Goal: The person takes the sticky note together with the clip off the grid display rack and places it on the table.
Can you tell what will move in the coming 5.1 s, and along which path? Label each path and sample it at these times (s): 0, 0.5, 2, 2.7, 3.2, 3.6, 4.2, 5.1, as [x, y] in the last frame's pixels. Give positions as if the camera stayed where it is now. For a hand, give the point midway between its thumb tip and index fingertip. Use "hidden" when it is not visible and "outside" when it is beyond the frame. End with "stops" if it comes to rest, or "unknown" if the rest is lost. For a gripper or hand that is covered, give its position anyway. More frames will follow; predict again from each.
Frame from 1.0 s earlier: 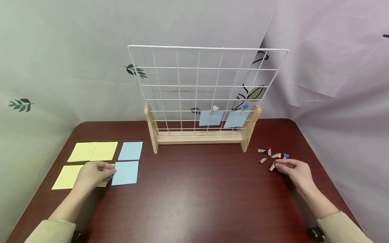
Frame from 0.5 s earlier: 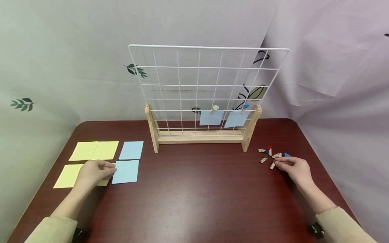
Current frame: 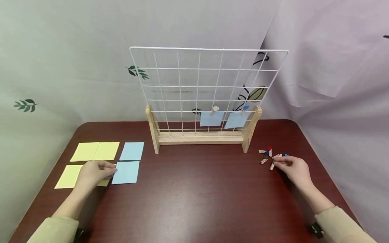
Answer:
left hand: [110, 170] [108, 171] [112, 166] [141, 154] [154, 149] [162, 147] [173, 142] [189, 134]
right hand: [275, 164] [275, 164] [271, 156] [258, 148] [252, 144] [246, 143] [238, 137] [228, 129]

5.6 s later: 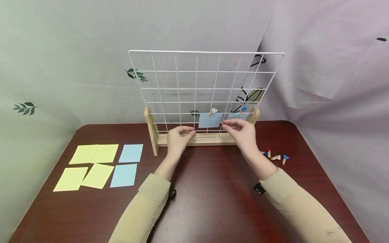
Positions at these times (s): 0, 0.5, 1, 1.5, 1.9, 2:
right hand: [221, 124] [218, 117] [217, 111] [213, 110] stops

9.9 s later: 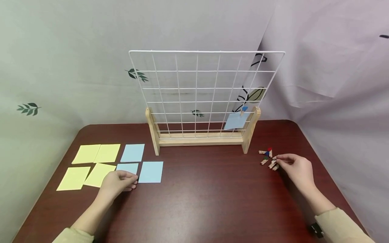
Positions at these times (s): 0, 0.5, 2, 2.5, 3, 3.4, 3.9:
left hand: [132, 181] [135, 179] [177, 155] [191, 146] [200, 140] [208, 134] [218, 128]
right hand: [278, 160] [277, 159] [268, 138] [261, 124] [257, 115] [252, 111] [246, 107]

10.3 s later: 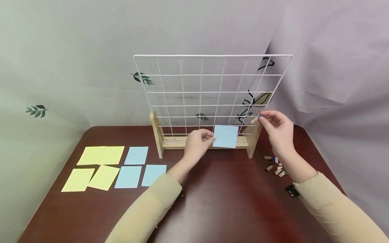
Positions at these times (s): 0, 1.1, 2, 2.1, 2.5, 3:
light blue sticky note: [226, 136] [195, 150] [187, 163] [187, 164] [184, 169] [182, 171]
wooden clip with blue heart: [257, 119] [265, 140] [270, 155] [270, 156] [269, 160] [271, 164]
left hand: [213, 138] [183, 153] [174, 167] [174, 169] [171, 173] [168, 177]
right hand: [260, 115] [267, 138] [271, 153] [272, 154] [271, 158] [272, 161]

